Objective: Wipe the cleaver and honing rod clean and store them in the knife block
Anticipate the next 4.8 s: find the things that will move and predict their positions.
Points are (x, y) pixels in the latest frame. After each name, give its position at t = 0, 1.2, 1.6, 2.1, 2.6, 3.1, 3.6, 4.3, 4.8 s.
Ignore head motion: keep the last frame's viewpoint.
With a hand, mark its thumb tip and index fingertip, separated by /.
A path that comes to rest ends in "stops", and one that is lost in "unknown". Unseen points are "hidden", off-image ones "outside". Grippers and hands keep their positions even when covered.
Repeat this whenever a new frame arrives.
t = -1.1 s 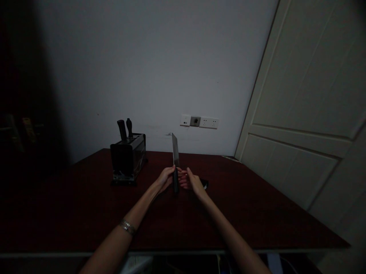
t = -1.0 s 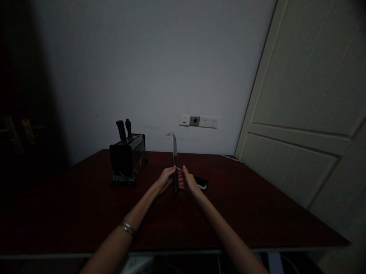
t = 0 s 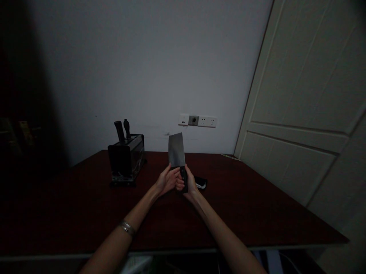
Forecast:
steel cleaver with black handle: (177, 155) (185, 153) (183, 156) (182, 152) (179, 156) (180, 155) (181, 153) (176, 159) (176, 159)
black and white cleaning cloth: (200, 183) hidden (162, 138) (181, 156) (176, 144) (179, 145) (181, 152) (172, 143) (172, 148)
right hand: (186, 164)/(182, 178) (193, 164)/(193, 177) (191, 166)/(191, 178) (189, 167)/(188, 179) (185, 167)/(184, 182) (186, 167)/(185, 181) (188, 166)/(187, 180) (184, 169)/(184, 183) (184, 168)/(183, 184)

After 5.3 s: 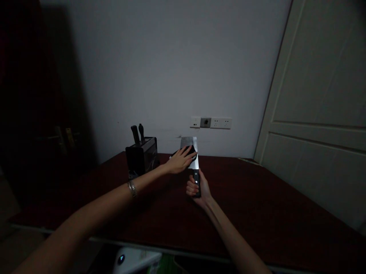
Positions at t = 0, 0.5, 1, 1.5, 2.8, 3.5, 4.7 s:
left hand: (191, 160)/(196, 152) (191, 161)/(196, 153) (189, 160)/(194, 153) (190, 167)/(196, 159) (193, 157)/(196, 145) (197, 159)/(201, 150) (188, 154)/(191, 143)

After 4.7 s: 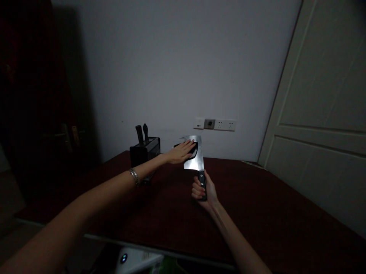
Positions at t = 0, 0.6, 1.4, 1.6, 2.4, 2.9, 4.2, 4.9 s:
black and white cleaning cloth: (186, 150) (188, 160) (186, 144) (196, 159) (191, 158) (192, 159) (183, 158) (189, 159)
left hand: (192, 155)/(195, 144) (194, 170)/(200, 158) (193, 148)/(196, 137) (199, 163)/(204, 151) (196, 168)/(200, 155) (197, 171)/(203, 158) (191, 167)/(195, 163) (194, 168)/(200, 162)
right hand: (203, 171)/(201, 185) (203, 170)/(202, 186) (199, 171)/(198, 186) (202, 170)/(200, 185) (202, 170)/(200, 185) (201, 171)/(198, 186) (193, 175)/(194, 181) (196, 174)/(200, 177)

